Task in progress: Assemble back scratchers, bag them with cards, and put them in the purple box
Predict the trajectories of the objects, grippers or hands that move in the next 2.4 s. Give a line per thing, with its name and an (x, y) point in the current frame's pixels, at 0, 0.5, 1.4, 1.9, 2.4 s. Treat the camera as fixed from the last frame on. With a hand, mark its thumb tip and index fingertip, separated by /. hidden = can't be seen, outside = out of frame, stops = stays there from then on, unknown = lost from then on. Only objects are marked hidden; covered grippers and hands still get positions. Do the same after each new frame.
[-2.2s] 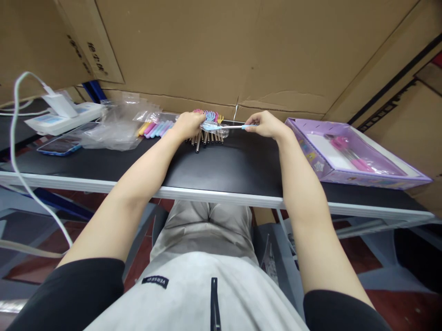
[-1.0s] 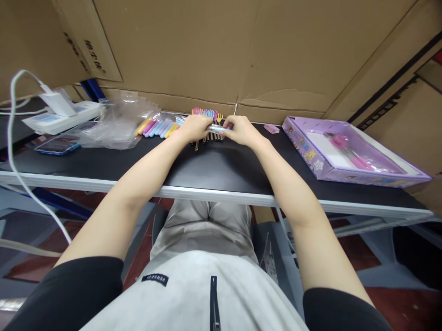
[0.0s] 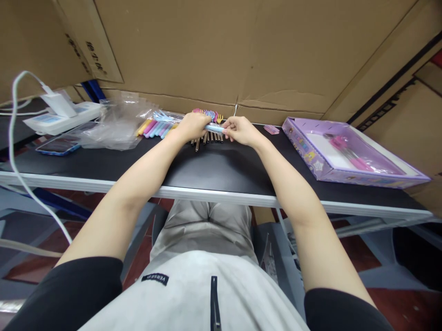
blue back scratcher with handle: (192, 122) (192, 120) (197, 123) (195, 120) (218, 130)
clear plastic bag: (188, 121) (188, 119) (195, 121) (194, 120) (219, 129)
left hand: (203, 129)/(208, 127) (204, 128)/(209, 128) (209, 123)/(214, 127) (208, 120)/(212, 124) (230, 135)/(234, 134)
right hand: (209, 131)/(219, 132) (212, 137)/(220, 135) (214, 143)/(214, 133) (212, 137)/(223, 135) (226, 121)/(227, 126)

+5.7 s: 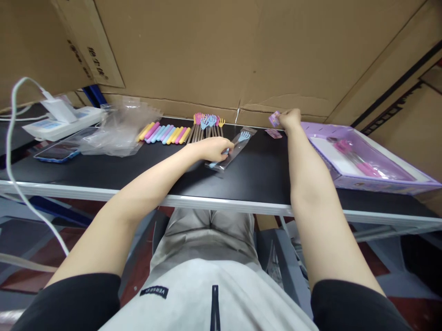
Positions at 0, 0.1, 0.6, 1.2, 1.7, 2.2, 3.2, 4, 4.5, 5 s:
blue back scratcher with handle: (229, 150) (229, 151) (227, 152) (225, 152) (223, 152) (219, 150) (218, 149) (218, 149) (219, 149) (212, 149)
clear plastic bag: (233, 150) (232, 151) (229, 153) (227, 153) (227, 152) (223, 150) (221, 150) (221, 150) (222, 150) (216, 150)
small purple card: hidden (270, 118) (251, 132) (259, 134) (266, 130) (262, 128) (257, 135) stops
left hand: (224, 155)/(229, 155) (223, 156)/(230, 153) (217, 157)/(226, 152) (219, 157)/(222, 151) (219, 155)/(218, 154) (214, 155)/(214, 153) (213, 156)/(214, 153) (212, 155)/(213, 152) (226, 149)/(227, 141) (259, 143)/(248, 133)

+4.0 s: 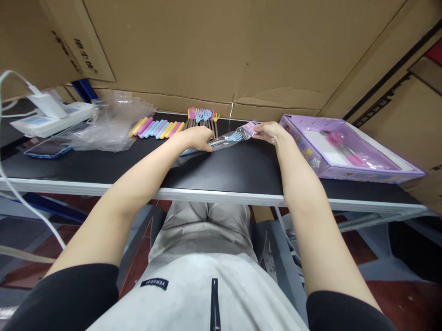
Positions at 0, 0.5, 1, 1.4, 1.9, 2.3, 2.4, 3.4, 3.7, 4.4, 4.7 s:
left hand: (207, 150)/(208, 146) (220, 143)/(222, 135) (253, 137)/(243, 126) (251, 137)/(244, 128) stops
right hand: (253, 132)/(255, 127) (253, 130)/(253, 126) (253, 129)/(255, 125) (252, 131)/(254, 126) (254, 131)/(254, 127) (252, 129)/(254, 125) (251, 130)/(253, 126) (248, 131)/(253, 129) (250, 129)/(254, 127) (249, 113)/(249, 124) (245, 125)/(250, 127)

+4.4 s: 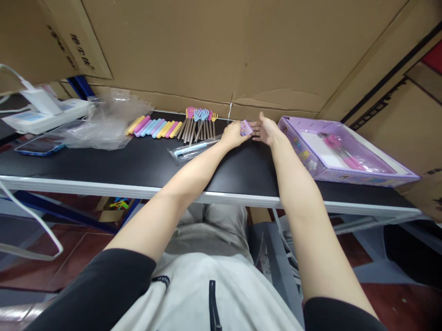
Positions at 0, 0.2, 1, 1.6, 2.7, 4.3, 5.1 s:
blue back scratcher with handle: (207, 144) (207, 144) (206, 144) (217, 141) (193, 114) (292, 97) (353, 150)
clear plastic bag: (209, 144) (209, 144) (209, 144) (219, 144) (191, 111) (289, 96) (351, 148)
small purple card: (246, 128) (245, 128) (244, 129) (248, 127) (161, 89) (264, 79) (329, 130)
left hand: (247, 137)/(242, 126) (247, 137)/(242, 126) (244, 139)/(240, 121) (237, 140)/(236, 134) (190, 106)/(183, 101) (223, 118)/(223, 117) (225, 125)/(222, 118)
right hand: (247, 113)/(247, 125) (243, 125)/(248, 128) (237, 126)/(246, 129) (246, 127)/(252, 125) (212, 134)/(219, 132) (296, 110)/(298, 102) (361, 152)/(373, 148)

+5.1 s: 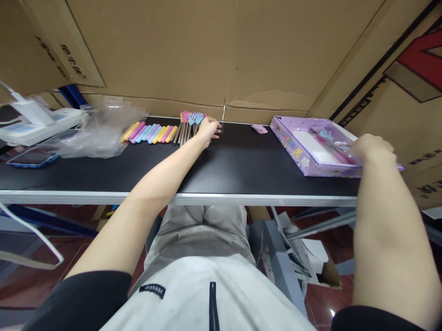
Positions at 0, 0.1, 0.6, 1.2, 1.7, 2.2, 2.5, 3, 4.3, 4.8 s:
metal rod with blue claw: hidden hidden hidden hidden (199, 129) (198, 129) (201, 125) (219, 126) stops
light blue handle grip: hidden hidden hidden hidden hidden hidden hidden hidden (164, 120) (178, 123)
left hand: (220, 128)/(216, 121) (220, 127)/(217, 121) (221, 129)/(220, 123) (200, 102)/(203, 104) (195, 136)/(194, 132) (198, 136)/(199, 133) (200, 130)/(199, 132) (200, 118)/(197, 120) (171, 119)/(165, 120) unknown
right hand: (349, 147)/(359, 143) (345, 149)/(357, 144) (339, 147)/(342, 146) (242, 115)/(250, 110) (215, 140)/(214, 132) (215, 141)/(215, 139) (212, 132)/(210, 131) (218, 121)/(218, 123) stops

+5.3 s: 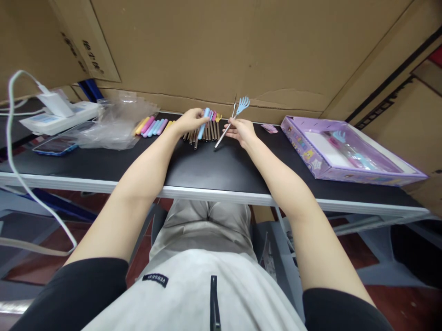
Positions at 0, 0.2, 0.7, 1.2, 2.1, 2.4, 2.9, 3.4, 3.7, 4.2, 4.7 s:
metal rod with blue claw: (231, 123) (232, 122) (232, 122) (232, 122) (256, 109) (256, 109) (251, 106) (240, 113) (240, 113) (239, 114) (230, 120)
light blue handle grip: (204, 123) (215, 131) (211, 130) (211, 130) (218, 131) (220, 127) (220, 122) (221, 124) (220, 123) (219, 124) (221, 137)
left hand: (208, 119)/(207, 122) (220, 127)/(219, 130) (215, 126)/(216, 130) (215, 125)/(215, 129) (225, 132)/(221, 133) (228, 128)/(223, 129) (226, 124)/(221, 127) (226, 125)/(220, 128) (224, 124)/(219, 127) (225, 125)/(218, 127) (228, 135)/(227, 129)
right hand: (229, 119)/(229, 120) (228, 118)/(229, 120) (230, 119)/(230, 120) (228, 117)/(231, 119) (258, 94)/(255, 106) (261, 97)/(257, 106) (243, 96)/(242, 108) (231, 102)/(230, 114) (230, 103)/(228, 115) (228, 104)/(227, 116) (219, 122)/(222, 126)

